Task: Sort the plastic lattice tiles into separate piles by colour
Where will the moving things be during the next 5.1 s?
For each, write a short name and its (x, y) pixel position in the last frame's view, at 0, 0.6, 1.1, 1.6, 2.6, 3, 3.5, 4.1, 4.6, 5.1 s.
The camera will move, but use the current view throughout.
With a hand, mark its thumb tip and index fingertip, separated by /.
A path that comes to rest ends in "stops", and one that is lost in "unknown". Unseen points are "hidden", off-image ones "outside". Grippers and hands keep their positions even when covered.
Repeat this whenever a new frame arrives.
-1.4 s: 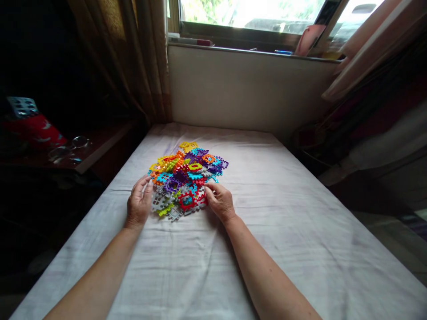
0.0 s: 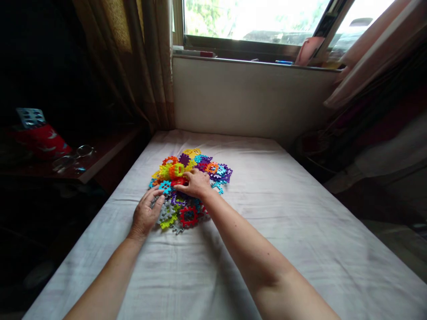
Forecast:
red square frame tile: (189, 216) (189, 216) (189, 216) (189, 216) (190, 234) (251, 194) (254, 198) stops
solid light blue tile: hidden (227, 203) (227, 203) (227, 203) (227, 203) (227, 203) (217, 206) (207, 213) (206, 214) hidden
lime green frame tile: (202, 179) (217, 189) (231, 183) hidden hidden hidden hidden hidden hidden hidden
left hand: (162, 197)/(163, 193) (165, 198)/(164, 192) (165, 199)/(165, 193) (166, 198)/(166, 193) (166, 199)/(166, 193) (166, 199)/(166, 193) (166, 199)/(166, 193) (192, 226)/(198, 217) (183, 216)/(183, 221) (185, 218)/(185, 221)
right hand: (173, 186)/(183, 176) (226, 191)/(223, 185) (228, 187)/(228, 184) (205, 200)/(203, 198) (193, 237)/(192, 236) (259, 190)/(256, 195) (217, 208)/(218, 202) (203, 221)/(202, 218) (202, 223)/(197, 218) (199, 230)/(199, 224)

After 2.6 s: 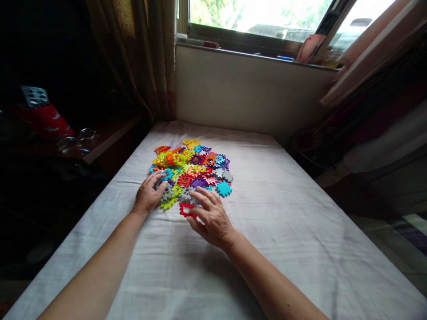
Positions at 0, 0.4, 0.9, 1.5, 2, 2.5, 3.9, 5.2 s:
red square frame tile: (187, 210) (245, 181) (247, 183) (247, 183) (247, 183) (247, 183) hidden hidden
red triangular tile: hidden hidden hidden hidden (193, 202) (196, 205) (262, 185) (262, 185)
red square frame tile: hidden hidden hidden (223, 185) (223, 185) (223, 185) (222, 187) (255, 182)
solid light blue tile: (223, 188) (223, 188) (213, 190) (204, 195) (203, 196) hidden (213, 198) (213, 198)
left hand: (166, 181)/(166, 177) (166, 181)/(165, 177) (165, 181)/(165, 177) (190, 205)/(195, 198) (181, 196)/(182, 201) (183, 199)/(183, 202) (184, 200)/(189, 195) (185, 201)/(190, 198)
right hand: (190, 213)/(190, 213) (253, 179)/(250, 183) (213, 192)/(214, 188) (200, 203)/(199, 201) (198, 204)/(194, 200) (195, 210)/(196, 206) (231, 185)/(229, 186) (211, 187)/(212, 182)

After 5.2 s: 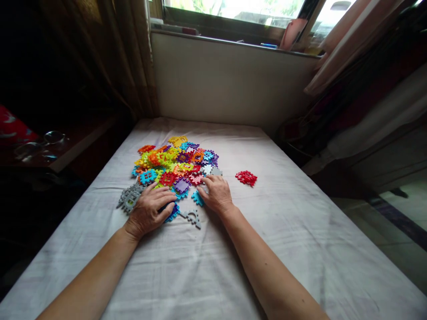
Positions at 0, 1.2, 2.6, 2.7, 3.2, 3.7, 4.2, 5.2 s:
solid red square tile: (195, 179) (250, 174) (248, 175) (248, 175) hidden hidden hidden hidden
red lattice tile: hidden (196, 174) (196, 174) (197, 174) (241, 172) (244, 174) (244, 174) hidden
red lattice tile: hidden hidden hidden hidden hidden (187, 180) (189, 184) (247, 176)
solid purple tile: (181, 186) (181, 186) (181, 186) (181, 186) (181, 186) (181, 186) (179, 187) (202, 196)
left hand: (171, 204)/(177, 199) (165, 199)/(171, 195) (148, 187)/(154, 187) stops
right hand: (199, 186)/(200, 181) (249, 177)/(253, 173) (199, 177)/(198, 178) (201, 176)/(200, 178) (248, 166)/(246, 165) (216, 171)/(211, 170) (189, 191)/(189, 187) (248, 168)/(246, 168)

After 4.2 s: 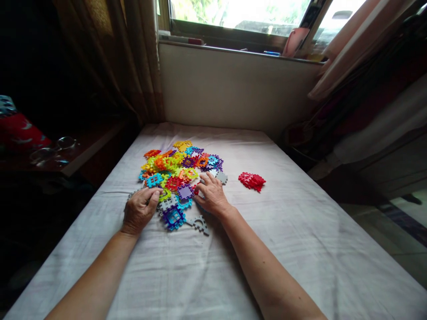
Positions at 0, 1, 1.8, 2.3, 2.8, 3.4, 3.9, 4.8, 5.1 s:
red lattice tile: (195, 189) (253, 181) (253, 181) hidden hidden hidden hidden hidden hidden
red lattice tile: (174, 183) (174, 183) (174, 183) (174, 183) (187, 188) (210, 180) (260, 178) (257, 180) hidden
red square grid tile: hidden hidden hidden hidden (182, 188) (182, 188) (182, 188) (182, 187) (205, 174)
solid purple tile: (185, 192) (208, 201) stops
right hand: (194, 197)/(195, 192) (254, 173)/(251, 174) (190, 186)/(187, 188) (185, 182)/(185, 183) (196, 191)/(197, 192) (215, 182)/(212, 182) (264, 174)/(262, 174) (184, 194)/(186, 193) (212, 173)/(210, 175)

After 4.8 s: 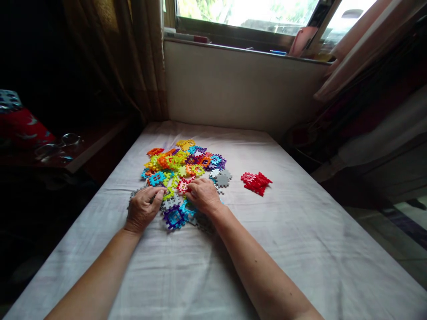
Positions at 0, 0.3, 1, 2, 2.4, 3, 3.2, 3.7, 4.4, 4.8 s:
red square grid tile: (185, 186) (208, 174) (237, 183) (249, 177) (260, 179) (260, 179) hidden hidden hidden hidden
red lattice tile: hidden (189, 178) (189, 178) (189, 178) (189, 178) (189, 178) (189, 178) (186, 179) (265, 180) (264, 178)
right hand: (186, 193)/(188, 191) (216, 173)/(213, 174) (234, 183)/(236, 178) (253, 174)/(248, 173) (270, 175)/(268, 170) (214, 180)/(217, 174) (205, 178)/(204, 175) (189, 182)/(188, 183) (272, 175)/(267, 175) (278, 178)/(273, 177)

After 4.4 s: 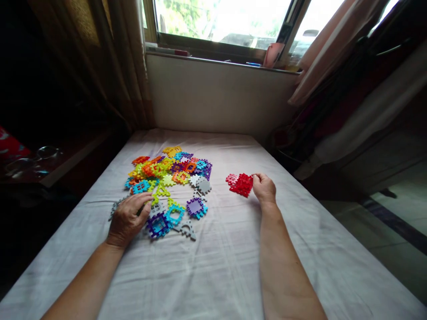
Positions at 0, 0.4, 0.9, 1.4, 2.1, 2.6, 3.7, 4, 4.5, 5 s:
red open frame tile: (140, 161) (140, 161) (141, 160) (152, 161) (153, 166) (156, 178) (229, 186) stops
red lattice tile: hidden hidden hidden hidden hidden hidden hidden (185, 166) (189, 152) (238, 181)
left hand: (150, 204)/(154, 200) (145, 201)/(151, 199) (144, 158)/(140, 154) (156, 161)/(149, 162) (159, 168)/(156, 152) (156, 180)/(140, 153) (203, 171)/(205, 167) (188, 169)/(186, 166) (197, 154)/(195, 155) (239, 183)/(238, 178)

